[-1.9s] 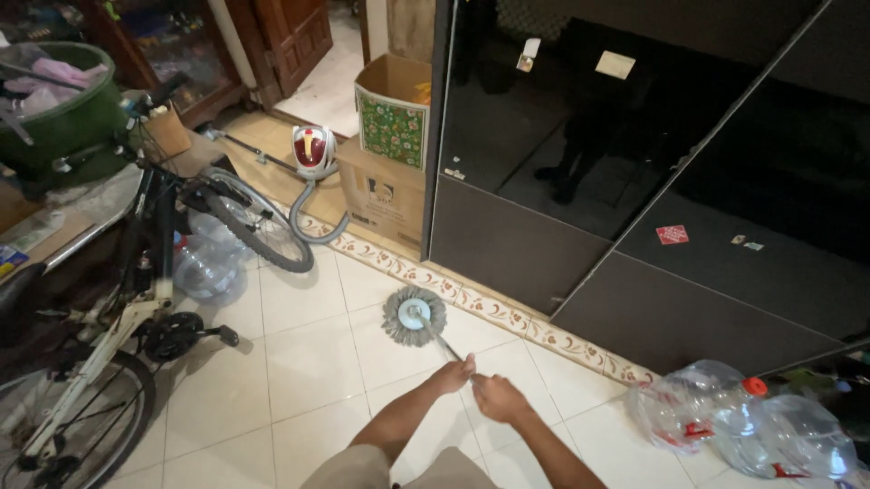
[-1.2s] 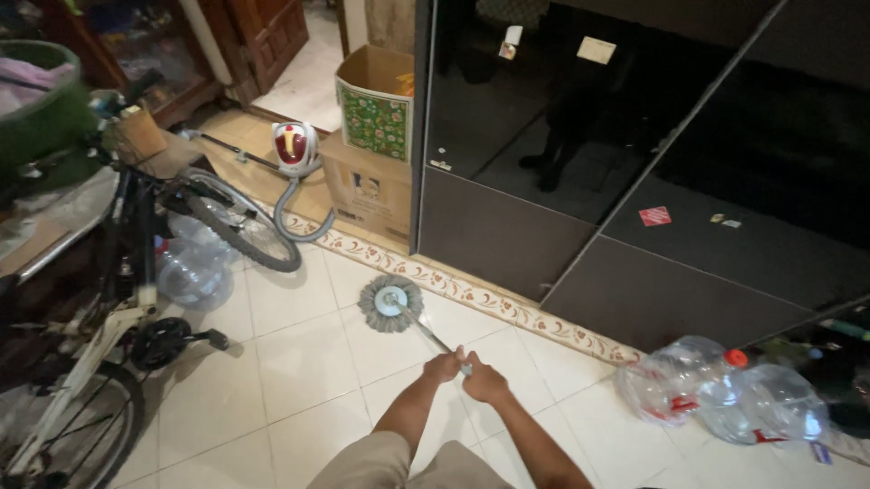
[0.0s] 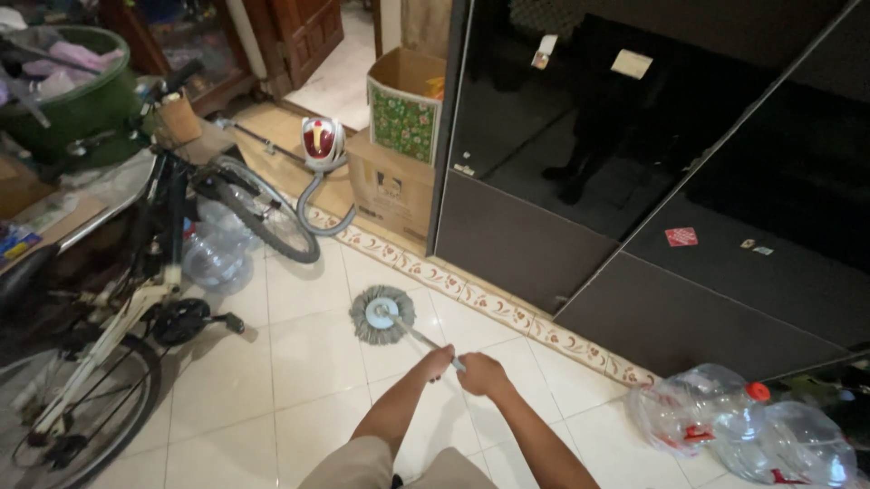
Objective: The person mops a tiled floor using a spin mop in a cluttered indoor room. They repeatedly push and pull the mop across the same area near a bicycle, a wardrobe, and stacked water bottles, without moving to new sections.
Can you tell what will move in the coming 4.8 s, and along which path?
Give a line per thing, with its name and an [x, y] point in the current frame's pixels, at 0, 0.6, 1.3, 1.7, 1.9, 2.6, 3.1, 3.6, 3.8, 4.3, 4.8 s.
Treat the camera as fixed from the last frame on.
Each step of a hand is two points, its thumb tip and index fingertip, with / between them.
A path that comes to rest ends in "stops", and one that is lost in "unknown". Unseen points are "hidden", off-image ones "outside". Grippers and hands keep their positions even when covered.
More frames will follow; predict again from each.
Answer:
spin mop with gray strands and light blue head: [385, 314] [367, 310] [333, 316] [311, 343] [292, 333] [254, 350] [245, 341] [250, 350] [242, 350] [229, 365] [227, 384]
left hand: [458, 344]/[456, 361] [426, 330]/[424, 348] [410, 339]/[409, 352] [395, 360]/[397, 372] [375, 356]/[380, 365] [351, 355]/[353, 364] [326, 332]/[337, 345] [332, 323]/[340, 336] [327, 323]/[337, 336] [315, 328]/[329, 339] [308, 337]/[321, 353]
right hand: [457, 370]/[459, 359] [426, 360]/[432, 356] [414, 369]/[416, 364] [399, 384]/[402, 379] [386, 385]/[387, 377] [357, 379]/[360, 372] [343, 353]/[345, 348] [349, 334]/[348, 331] [347, 336]/[345, 333] [337, 340]/[334, 338] [331, 348]/[335, 343]

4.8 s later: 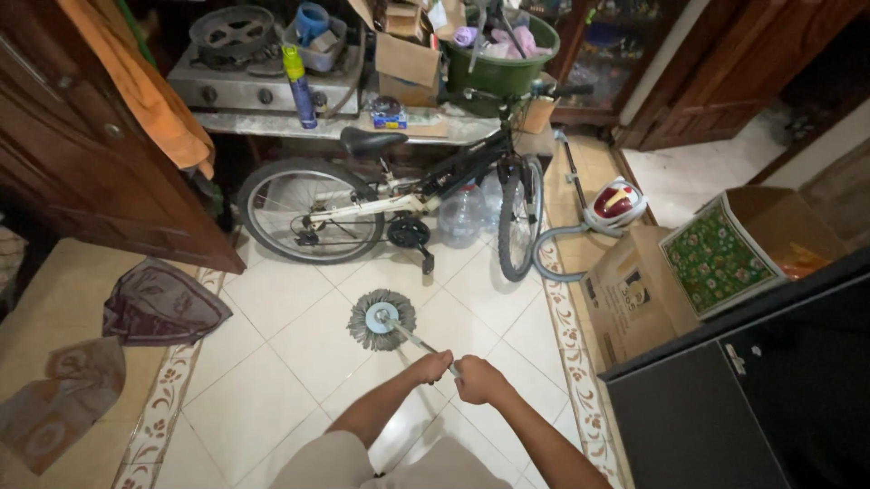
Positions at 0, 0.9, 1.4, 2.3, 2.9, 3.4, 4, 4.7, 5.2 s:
spin mop with gray strands and light blue head: [383, 319] [340, 311] [310, 316] [266, 350] [231, 362] [191, 362] [188, 364] [199, 360] [231, 335]
left hand: [452, 350]/[448, 369] [411, 343]/[414, 358] [391, 351]/[389, 355] [345, 363]/[352, 374] [322, 370]/[330, 381] [274, 380]/[286, 390] [282, 355]/[296, 365] [301, 349]/[314, 364] [329, 343]/[339, 354]
right hand: [456, 379]/[462, 379] [416, 376]/[416, 365] [386, 366]/[388, 358] [342, 398]/[343, 385] [318, 406]/[320, 393] [281, 409]/[282, 401] [294, 387]/[291, 377] [312, 386]/[305, 369] [339, 373]/[336, 359]

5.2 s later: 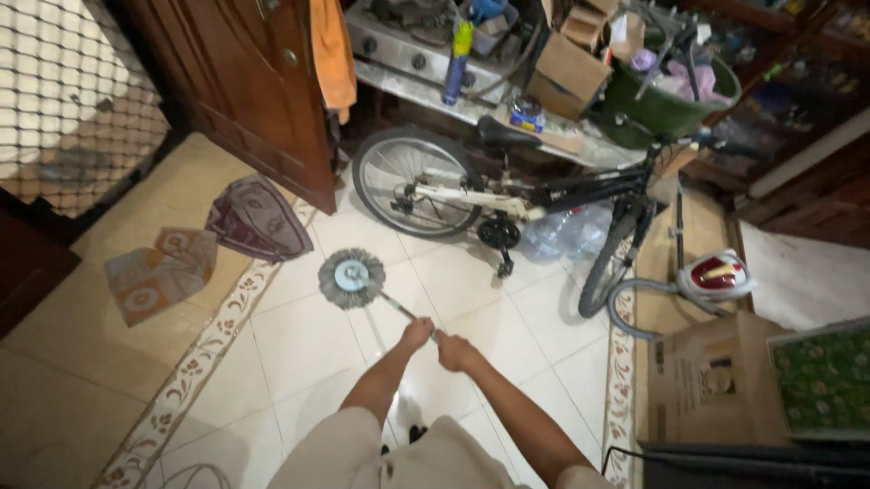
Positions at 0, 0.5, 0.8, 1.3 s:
spin mop with gray strands and light blue head: [353, 277] [388, 276] [412, 279] [439, 272]
left hand: [433, 316]/[436, 330] [463, 315]/[471, 316] [486, 332]/[485, 324] [514, 350]/[506, 345]
right hand: [440, 349]/[436, 334] [472, 327]/[469, 318] [492, 338]/[490, 326] [506, 357]/[505, 357]

